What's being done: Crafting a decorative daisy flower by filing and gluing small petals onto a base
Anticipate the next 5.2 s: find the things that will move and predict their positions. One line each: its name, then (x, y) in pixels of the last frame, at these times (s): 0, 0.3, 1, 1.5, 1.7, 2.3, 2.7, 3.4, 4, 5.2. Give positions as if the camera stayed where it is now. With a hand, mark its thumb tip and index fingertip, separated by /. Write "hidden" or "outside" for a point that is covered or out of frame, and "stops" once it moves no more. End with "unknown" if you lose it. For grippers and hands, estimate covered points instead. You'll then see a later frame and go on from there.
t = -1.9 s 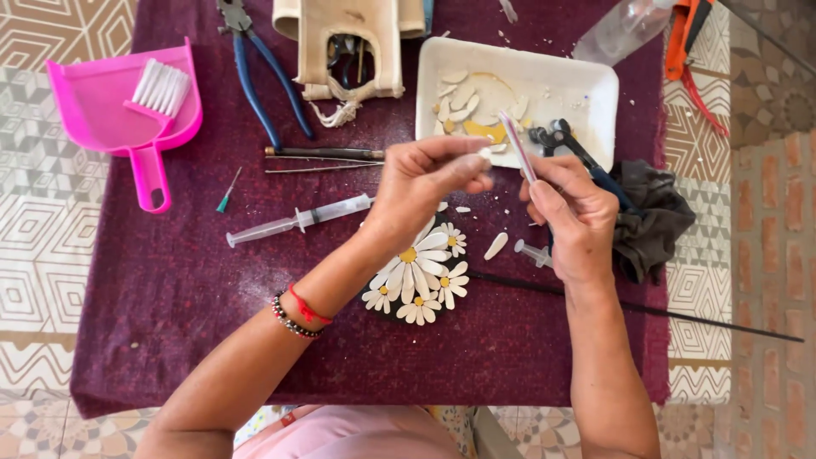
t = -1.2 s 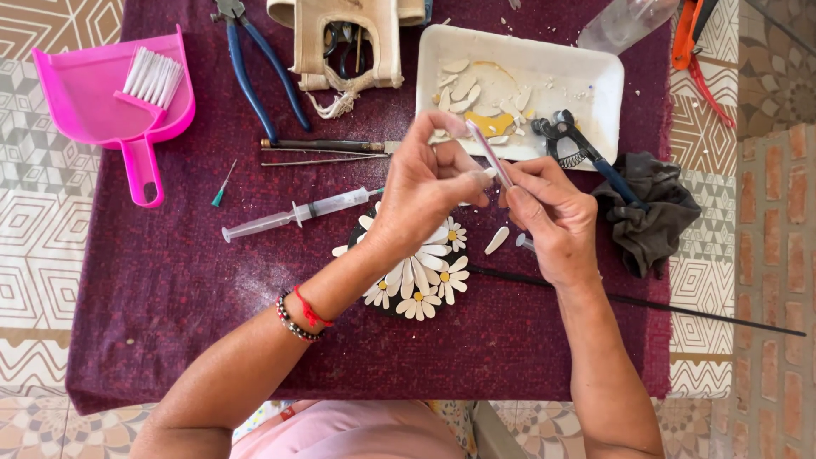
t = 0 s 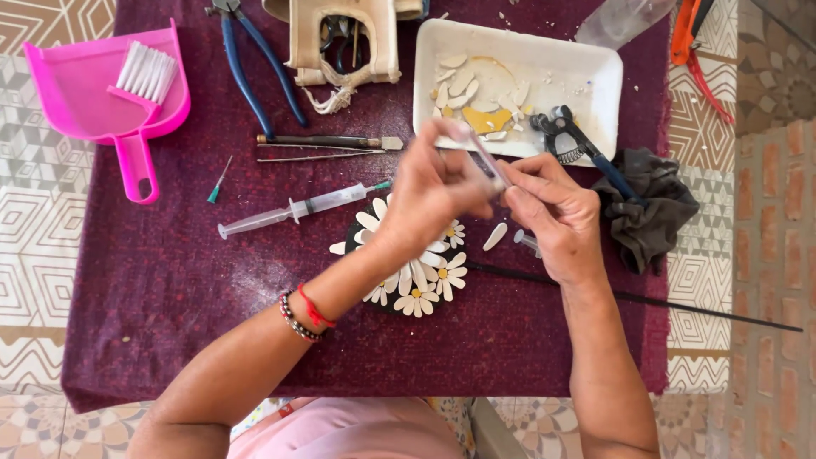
nail file: (490, 161) (494, 155) (515, 144) (505, 154) (508, 153) (507, 173) (519, 171) (521, 173) (510, 174) (526, 170)
left hand: (490, 188)/(470, 136) (483, 170)/(458, 112) (484, 150)/(490, 132) (489, 154)/(492, 142) (491, 157)/(498, 152) (489, 171)/(505, 181) (495, 178)/(511, 192) (498, 181)/(512, 199) (498, 185)/(510, 192) (487, 172)/(500, 174)
right hand: (512, 191)/(506, 166) (513, 190)/(509, 166) (529, 180)/(530, 150) (523, 183)/(522, 158) (523, 183)/(524, 157) (520, 183)/(514, 164) (528, 184)/(523, 167) (532, 180)/(524, 167) (521, 183)/(515, 171) (537, 177)/(529, 168)

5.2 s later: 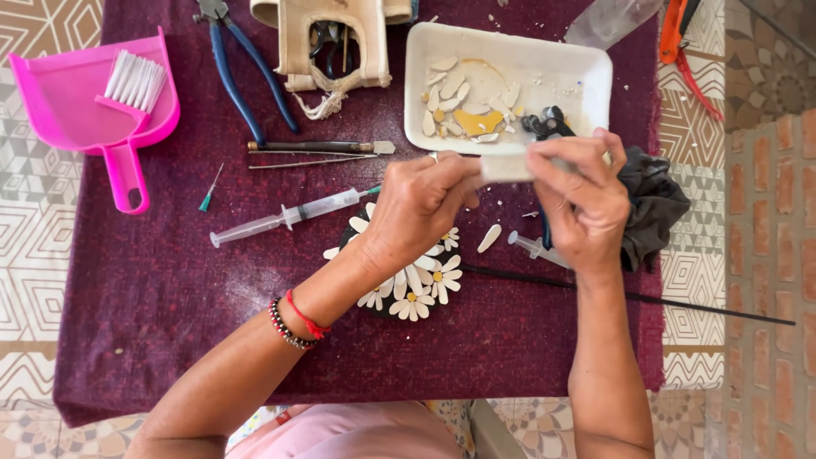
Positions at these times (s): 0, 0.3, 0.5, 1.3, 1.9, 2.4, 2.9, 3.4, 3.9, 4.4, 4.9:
nail file: (515, 168) (505, 179) (496, 180) (543, 185) (566, 192) (536, 163) (506, 186) (504, 190) (498, 188) (545, 148) (529, 139)
small white petal: hidden hidden hidden (499, 185) (504, 190) (498, 190) hidden hidden hidden (494, 183) (477, 156)
left hand: (476, 171)/(489, 173) (477, 179)/(485, 189) (477, 179)/(489, 188) (488, 184)/(499, 177) (502, 196)/(509, 186) (500, 196)/(502, 189) (491, 195)/(492, 195) (495, 193)/(491, 197) (491, 192)/(486, 200) (494, 187)/(498, 189) (482, 165)/(484, 166)
right hand: (526, 175)/(518, 165) (528, 180)/(519, 171) (520, 180)/(512, 173) (504, 184)/(506, 184) (512, 184)/(517, 184) (572, 172)/(556, 125) (524, 177)/(510, 168) (518, 175)/(508, 175) (512, 172)/(505, 171) (547, 152)/(539, 138) (536, 153)/(535, 126)

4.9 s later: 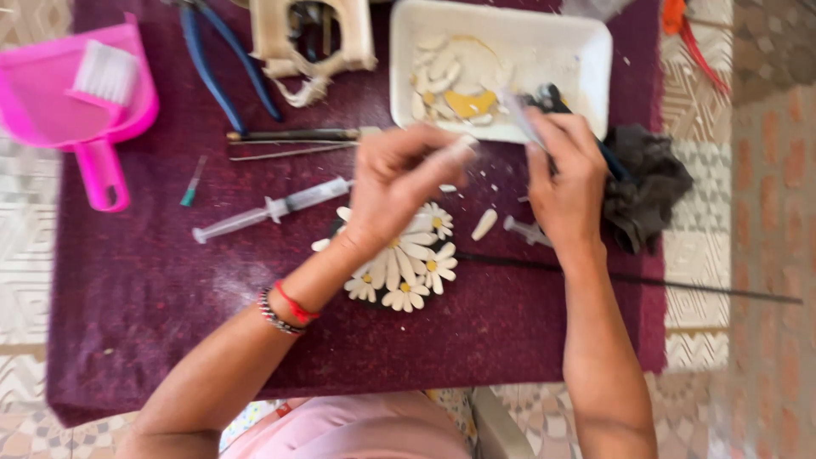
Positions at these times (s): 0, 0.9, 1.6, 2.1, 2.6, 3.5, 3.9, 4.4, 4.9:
nail file: (523, 121) (472, 144) stops
small white petal: (467, 142) hidden hidden hidden hidden (359, 138) (402, 179) (389, 160) (420, 198)
small glue syringe without needle: (529, 232) (529, 232) (513, 210) (483, 200) (476, 205) (473, 203) (489, 201) (478, 204) (481, 240)
left hand: (472, 150)/(474, 151) (397, 103)/(421, 134) (322, 129)/(318, 129) (329, 134)/(334, 131) (336, 137)/(327, 139) (364, 153)/(351, 142) (399, 181)/(404, 168) (387, 164)/(392, 149) (411, 203)/(406, 209)
right hand: (532, 135)/(529, 107) (522, 241)/(506, 219) (583, 172)/(566, 154) (516, 161)/(480, 159) (501, 171)/(470, 166) (518, 170)/(480, 165) (549, 167)/(510, 174) (501, 172)/(475, 176) (433, 219)/(430, 210)

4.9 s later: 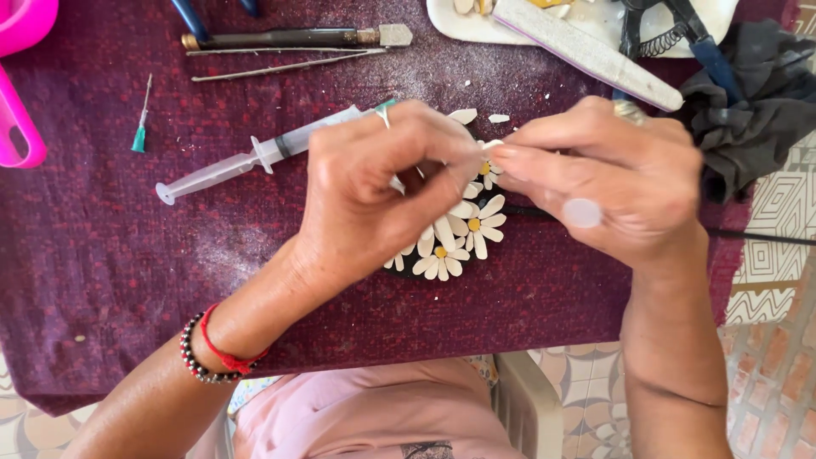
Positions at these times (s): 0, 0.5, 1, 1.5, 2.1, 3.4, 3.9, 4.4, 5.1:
small white petal: (491, 145) (492, 174) hidden hidden hidden hidden hidden hidden hidden
small glue syringe without needle: (583, 212) (585, 199) (555, 214) (544, 220) (570, 217) (557, 221) (555, 228) (556, 223) (547, 223)
left hand: (478, 154)/(472, 163) (487, 190)/(481, 187) (453, 157)/(492, 98) (464, 160)/(489, 125) (463, 161)/(488, 127) stops
right hand: (507, 177)/(501, 162) (549, 176)/(502, 163) (541, 174)/(495, 182) (533, 185)/(487, 187) (521, 180)/(506, 182) (511, 185)/(498, 186) (517, 191)/(497, 191) (527, 183)/(495, 185) (543, 186)/(496, 187)

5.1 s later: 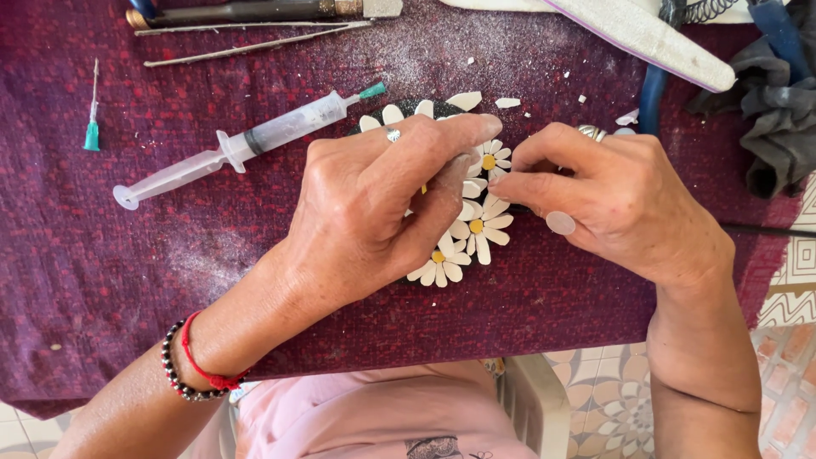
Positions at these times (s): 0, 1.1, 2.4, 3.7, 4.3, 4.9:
small white petal: hidden (604, 155) outside (516, 20) (503, 14) (510, 23)
small glue syringe without needle: (561, 222) (642, 245) (572, 182) stops
blue-handled wheeled tile nippers: (714, 11) (714, 11) outside (616, 90) (607, 90) (616, 86)
left hand: (459, 159)/(483, 128) (595, 170)/(583, 140) (508, 12)/outside (508, 12)/(501, 16) (506, 15)/(495, 23) (505, 17)/(503, 7)
right hand: (557, 182)/(503, 185) (702, 164)/(692, 140) (773, 80)/outside (655, 231)/(597, 182) (649, 238)/(625, 203) (640, 217)/(612, 197)

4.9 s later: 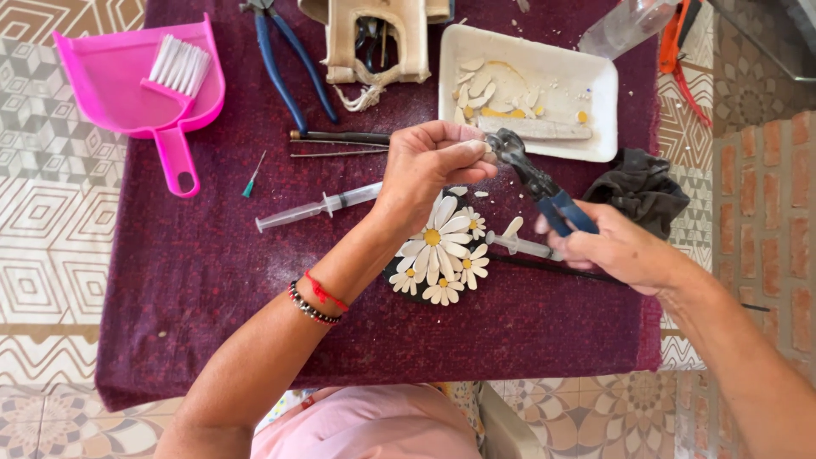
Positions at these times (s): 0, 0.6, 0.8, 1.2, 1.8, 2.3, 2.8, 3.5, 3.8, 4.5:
nail file: (534, 129) (534, 129) (534, 129) (534, 129) (534, 129) (534, 129) (534, 129) (534, 129) (534, 129) (486, 124)
small white petal: (487, 147) (485, 144) (484, 144) (483, 144) (485, 149) (487, 143) (493, 145) (489, 122) (488, 127) (481, 133)
blue-handled wheeled tile nippers: (535, 180) (525, 178) (524, 177) (523, 178) (526, 179) (561, 186) (570, 183) stops
left hand: (485, 144)/(483, 141) (482, 142)/(481, 139) (481, 142)/(482, 139) (480, 143)/(480, 141) (484, 147)/(484, 143) (481, 139)/(485, 139) (490, 144)/(491, 139) (486, 131)/(485, 118) (486, 130)/(483, 120) (486, 138)/(454, 99)
right hand: (558, 245)/(542, 237) (550, 262)/(527, 235) (548, 264)/(528, 240) (550, 261)/(519, 235) (552, 258)/(522, 238) (597, 240)/(578, 195) (556, 232)/(590, 161) (642, 210)/(631, 205) (591, 153)/(587, 134) (516, 151)/(517, 128)

